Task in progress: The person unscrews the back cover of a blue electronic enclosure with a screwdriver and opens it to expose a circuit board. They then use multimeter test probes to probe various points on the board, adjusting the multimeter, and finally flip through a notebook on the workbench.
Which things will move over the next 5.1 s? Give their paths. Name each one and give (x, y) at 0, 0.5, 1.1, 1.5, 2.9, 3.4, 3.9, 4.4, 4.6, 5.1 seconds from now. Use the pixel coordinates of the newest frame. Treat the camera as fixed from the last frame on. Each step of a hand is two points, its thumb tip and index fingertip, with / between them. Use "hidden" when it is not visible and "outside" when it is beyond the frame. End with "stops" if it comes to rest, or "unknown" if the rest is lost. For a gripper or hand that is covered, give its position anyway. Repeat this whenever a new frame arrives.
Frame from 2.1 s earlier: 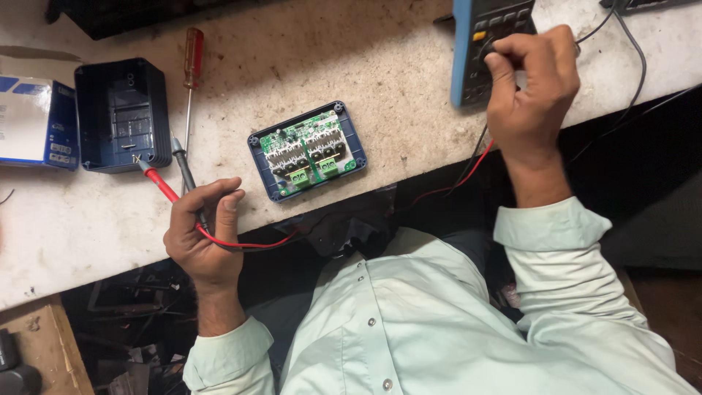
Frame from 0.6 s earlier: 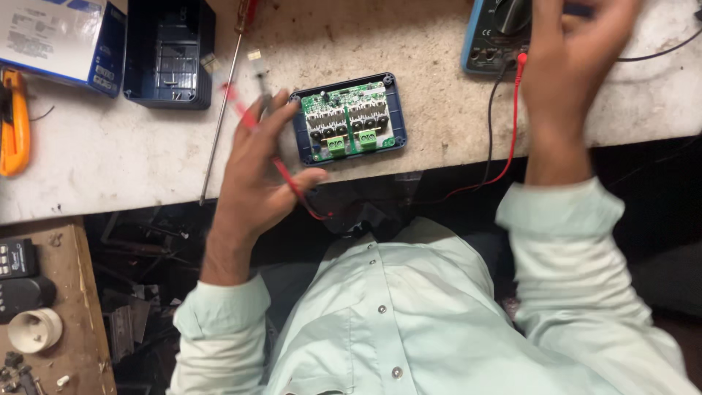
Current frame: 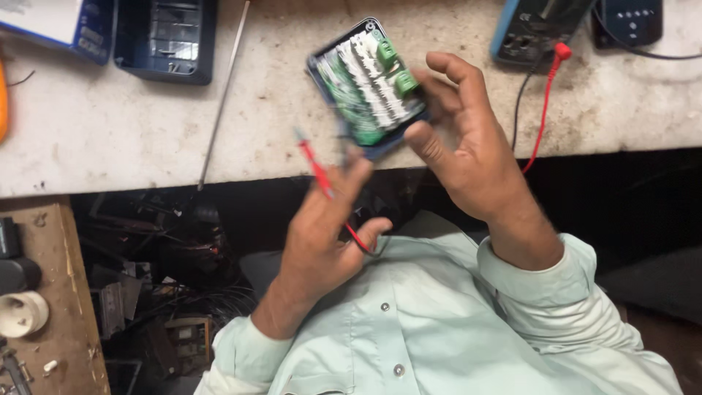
blue enclosure half with green circuit board: (367, 88) (370, 119) (376, 106) stops
red multimeter test probe: (322, 180) (244, 175) (197, 251) (203, 269) (68, 287) (258, 170) (306, 56) (320, 79) (323, 79) (318, 72)
black multimeter test probe: (349, 176) (293, 167) (577, 139) hidden (676, 170) (598, 121) (506, 63) (463, 66) (458, 63) (451, 71)
left hand: (380, 216)/(351, 157) (319, 199)/(313, 171) (328, 206)/(324, 179) (318, 258)/(297, 221) (79, 323)/(152, 242) (267, 183)/(254, 149) (311, 66)/(314, 53) (347, 84)/(340, 63) (349, 84)/(344, 61) (347, 75)/(342, 60)
right hand: (406, 141)/(439, 58) (408, 158)/(393, 52) (552, 137)/(569, 116) unknown

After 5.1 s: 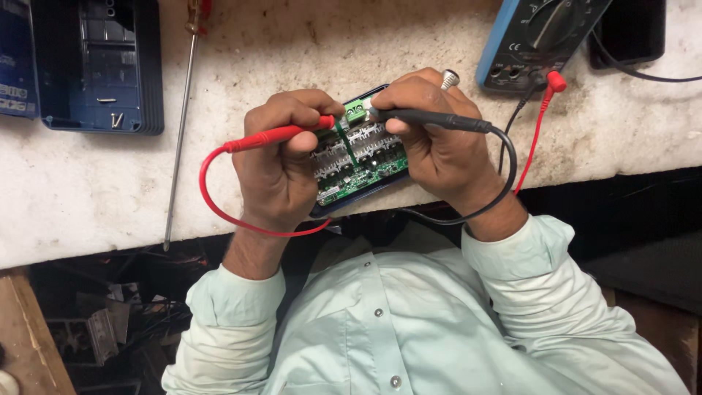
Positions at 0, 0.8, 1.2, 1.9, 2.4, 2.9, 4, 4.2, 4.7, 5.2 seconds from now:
red multimeter test probe: (281, 134) (274, 135) (226, 141) (246, 137) (246, 137) (250, 148) (246, 147) (238, 149) (248, 162) (289, 150)
black multimeter test probe: (433, 118) (432, 113) (435, 111) (436, 110) (431, 111) (497, 168) (486, 99) (462, 190) (427, 194) (431, 153)
left hand: (314, 138)/(308, 115) (314, 132)/(303, 118) (260, 150)/(258, 127) (282, 140)/(275, 117) (282, 137)/(277, 120) (287, 153)/(276, 124) (283, 149)/(272, 122) (276, 152)/(255, 122) (299, 148)/(264, 139) (330, 138)/(308, 125)
right hand: (379, 123)/(383, 100) (380, 121)/(382, 100) (382, 122)/(383, 98) (381, 122)/(383, 98) (378, 122)/(382, 98) (472, 108)/(488, 91) (467, 80)/(503, 33) (426, 154)/(436, 97) (369, 180)/(369, 127) (374, 154)/(379, 115)

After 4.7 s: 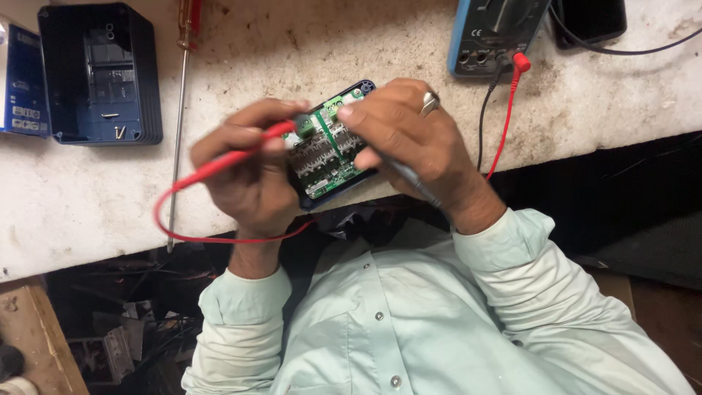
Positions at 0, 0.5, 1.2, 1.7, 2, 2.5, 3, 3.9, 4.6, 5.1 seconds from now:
red multimeter test probe: (236, 156) (274, 144) (242, 144) (232, 144) (233, 145) (238, 143) (249, 143) (236, 152) (218, 159) (232, 160)
black multimeter test probe: (404, 173) (405, 136) (402, 134) (404, 134) (402, 143) (398, 136) (399, 136) (405, 131) (413, 113) (440, 117)
left hand: (283, 141)/(249, 134) (312, 130)/(289, 118) (284, 135)/(265, 125) (276, 133)/(260, 127) (278, 132)/(260, 123) (279, 131)/(262, 124) (292, 133)/(277, 123) (280, 140)/(261, 127) (262, 139)/(244, 123) (256, 139)/(238, 122)
right hand: (348, 164)/(343, 114) (351, 140)/(355, 105) (348, 139)/(352, 105) (347, 138)/(351, 105) (346, 153)/(345, 111) (341, 144)/(342, 109) (340, 145)/(342, 111) (353, 141)/(352, 107) (357, 125)/(356, 98) (401, 115)/(400, 73)

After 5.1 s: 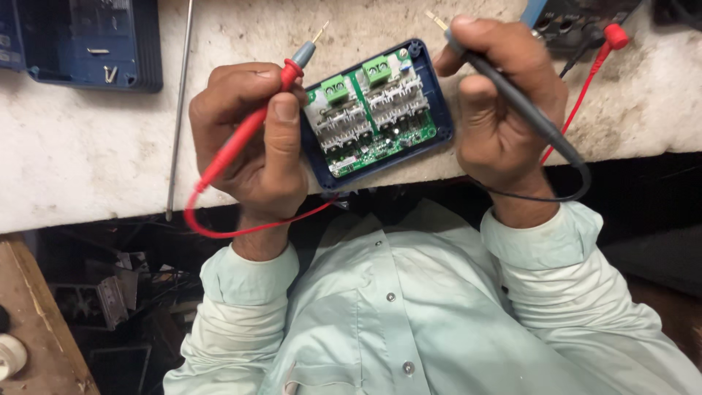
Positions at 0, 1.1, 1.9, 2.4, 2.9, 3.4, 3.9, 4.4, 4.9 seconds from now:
blue enclosure half with green circuit board: (371, 116) (358, 100) stops
red multimeter test probe: (250, 126) (248, 189) (270, 203) (363, 221) (365, 219) (365, 220) (365, 219) (362, 233) (347, 233)
black multimeter test probe: (516, 99) (496, 163) (503, 174) (501, 181) (497, 184) (491, 188) (492, 190) (519, 180) (485, 187)
left hand: (282, 103)/(261, 79) (273, 184)/(258, 130) (342, 184)/(329, 155) (382, 187)/(383, 165) (385, 184)/(385, 163) (383, 184)/(384, 162) (387, 184)/(386, 163) (380, 194)/(380, 174) (369, 190)/(371, 173)
right hand: (468, 91)/(470, 34) (432, 140)/(443, 115) (435, 162)/(448, 134) (428, 163)/(439, 144) (424, 168)/(431, 145) (416, 166)/(426, 148) (413, 164)/(424, 146) (431, 164)/(436, 145) (415, 177)/(422, 155)

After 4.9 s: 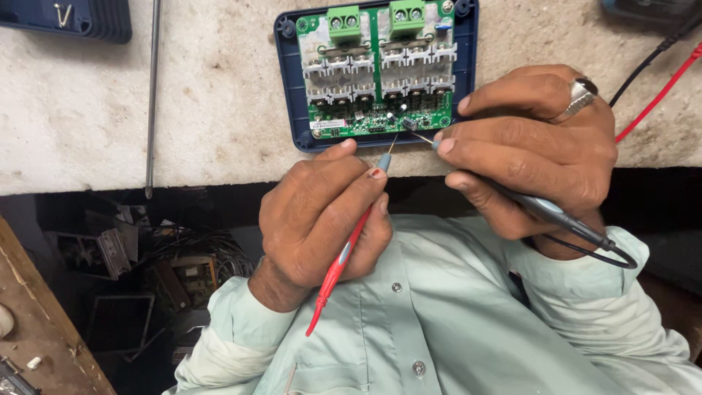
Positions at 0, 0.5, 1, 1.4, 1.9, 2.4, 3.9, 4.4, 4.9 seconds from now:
red multimeter test probe: (351, 239) (369, 195) (342, 201) (349, 193) (365, 152) (338, 153) (278, 168) (282, 169) (275, 175)
black multimeter test probe: (526, 200) (562, 180) (557, 180) (562, 181) (559, 183) (558, 186) (480, 195) stops
left hand: (381, 186)/(385, 171) (403, 186)/(415, 160) (376, 169)/(382, 165) (401, 156)/(392, 151) (420, 128)/(402, 114) (388, 127)/(362, 112) (339, 133)/(325, 130) stops
right hand: (438, 176)/(451, 151) (478, 154)/(489, 118) (470, 150)/(482, 117) (473, 155)/(483, 120) (467, 152)/(483, 117) (468, 148)/(479, 117) (395, 173)/(407, 150) (397, 169)/(403, 150) (392, 177)/(403, 148)

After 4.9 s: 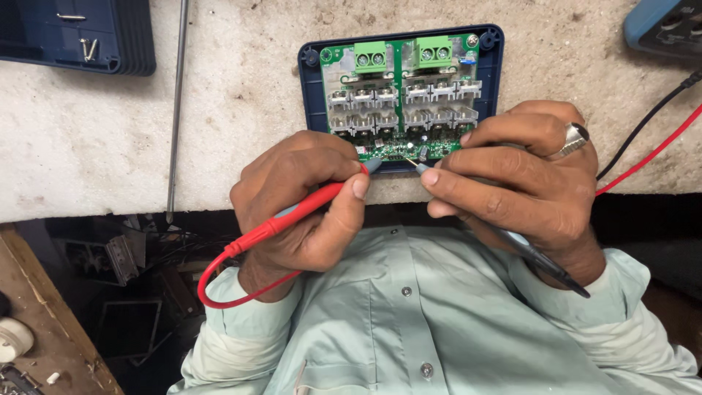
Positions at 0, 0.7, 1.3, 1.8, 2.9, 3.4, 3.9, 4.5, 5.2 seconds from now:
blue enclosure half with green circuit board: (400, 101) (400, 101) (400, 101) (400, 101) (400, 101) (400, 101) (402, 107) (388, 98) (378, 157)
red multimeter test probe: (301, 208) (300, 210) (303, 211) (286, 232) (283, 237) (214, 233) (273, 222) (333, 211) (322, 198)
black multimeter test probe: (502, 230) (503, 226) (504, 224) (520, 227) (516, 222) (573, 208) (548, 175) (501, 261) (549, 292)
left hand: (359, 169)/(345, 166) (361, 168)/(347, 167) (355, 173)/(342, 171) (349, 190)/(335, 187) (331, 199)/(318, 170) (235, 216)/(244, 168) outside (413, 246)/(312, 144) (406, 243)/(312, 97)
right hand: (413, 206)/(425, 181) (414, 203)/(423, 175) (415, 202)/(424, 173) (431, 217)/(445, 182) (425, 208)/(439, 173) (513, 185)/(526, 134) (455, 179)/(533, 88) (463, 218)/(462, 175) (489, 274)/(475, 226)

